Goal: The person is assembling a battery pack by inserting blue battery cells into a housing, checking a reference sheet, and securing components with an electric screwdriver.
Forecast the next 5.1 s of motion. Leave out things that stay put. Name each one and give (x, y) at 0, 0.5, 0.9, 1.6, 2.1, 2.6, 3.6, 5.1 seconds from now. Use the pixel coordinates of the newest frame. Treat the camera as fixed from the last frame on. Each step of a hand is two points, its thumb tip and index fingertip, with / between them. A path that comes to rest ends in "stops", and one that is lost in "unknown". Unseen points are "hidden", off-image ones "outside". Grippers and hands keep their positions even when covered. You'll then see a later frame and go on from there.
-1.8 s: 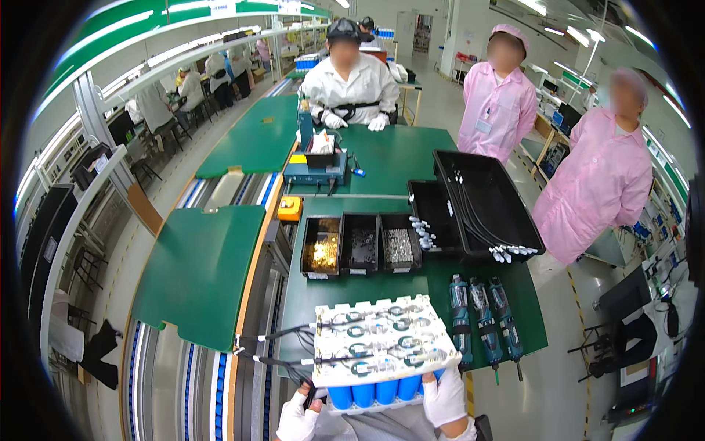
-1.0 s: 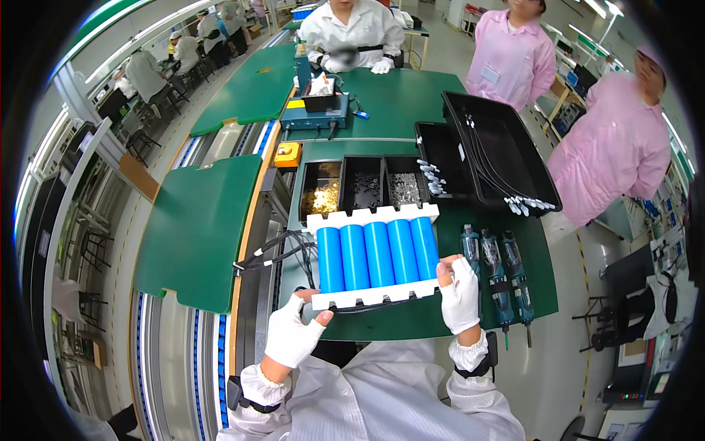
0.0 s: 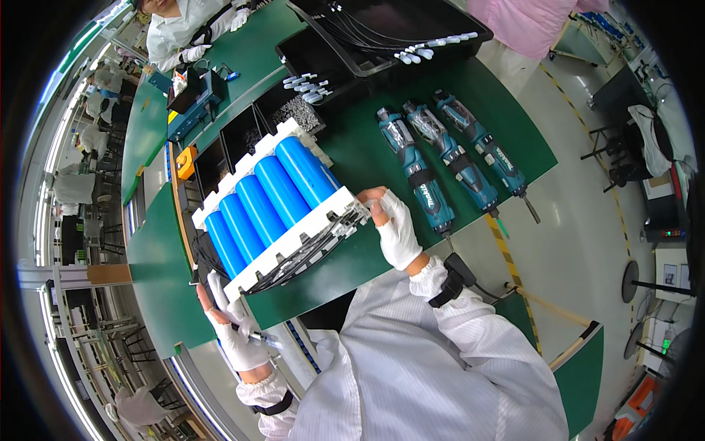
battery pack with blue cells, white housing and black cables: (275, 207) (274, 209) (274, 210) (313, 259) (297, 240) (308, 265) (513, 357) (576, 403)
reference sheet in clear plastic sleeve: hidden hidden hidden hidden hidden hidden outside (496, 426)
left hand: (213, 309)/(203, 285) (250, 282)/(243, 270) (235, 271)/(241, 265) (236, 268)/(244, 259) (235, 245)/(239, 246) (244, 298)/(242, 286) (457, 338)/(469, 315) (588, 367)/(569, 362)
right hand: (370, 205)/(361, 203) (356, 207)/(355, 198) (339, 200)/(348, 182) (369, 207)/(376, 224) (349, 177)/(363, 202) (373, 234)/(375, 235) (591, 370)/(564, 367) outside

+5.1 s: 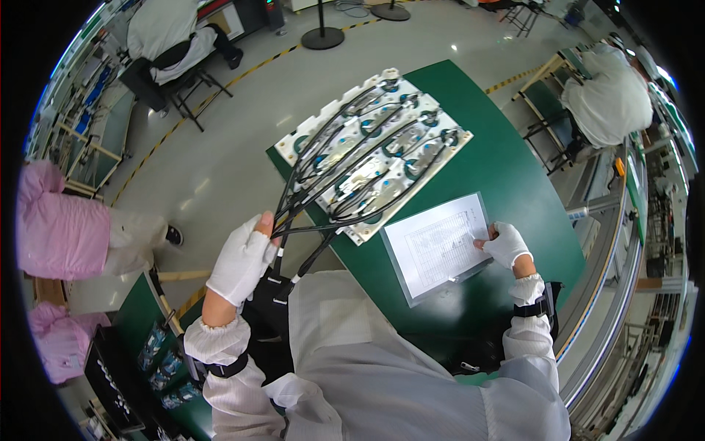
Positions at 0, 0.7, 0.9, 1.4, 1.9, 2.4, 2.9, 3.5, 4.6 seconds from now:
battery pack with blue cells, white housing and black cables: (372, 154) (355, 151) (382, 146) (340, 180) hidden hidden hidden hidden hidden
reference sheet in clear plastic sleeve: (438, 246) (377, 285) (352, 219) (328, 163) hidden hidden hidden hidden hidden
left hand: (270, 214)/(275, 244) (197, 175)/(264, 155) (257, 228)/(294, 216) (228, 328)/(215, 314) outside outside outside outside outside
right hand: (477, 248)/(492, 238) (453, 255)/(446, 269) (407, 251)/(396, 259) (355, 337)/(362, 335) (240, 399)/(243, 392) outside/(255, 437) outside outside outside

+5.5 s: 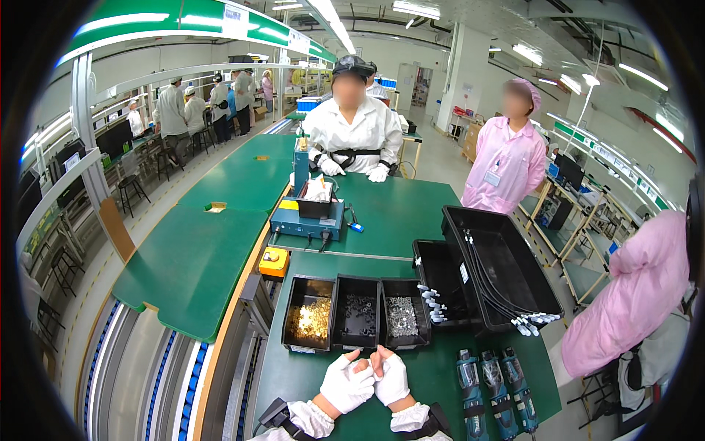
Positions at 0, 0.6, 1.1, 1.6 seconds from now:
left hand: (356, 351)/(350, 373) (358, 350)/(358, 373) (357, 350)/(360, 372) (372, 359)/(374, 374)

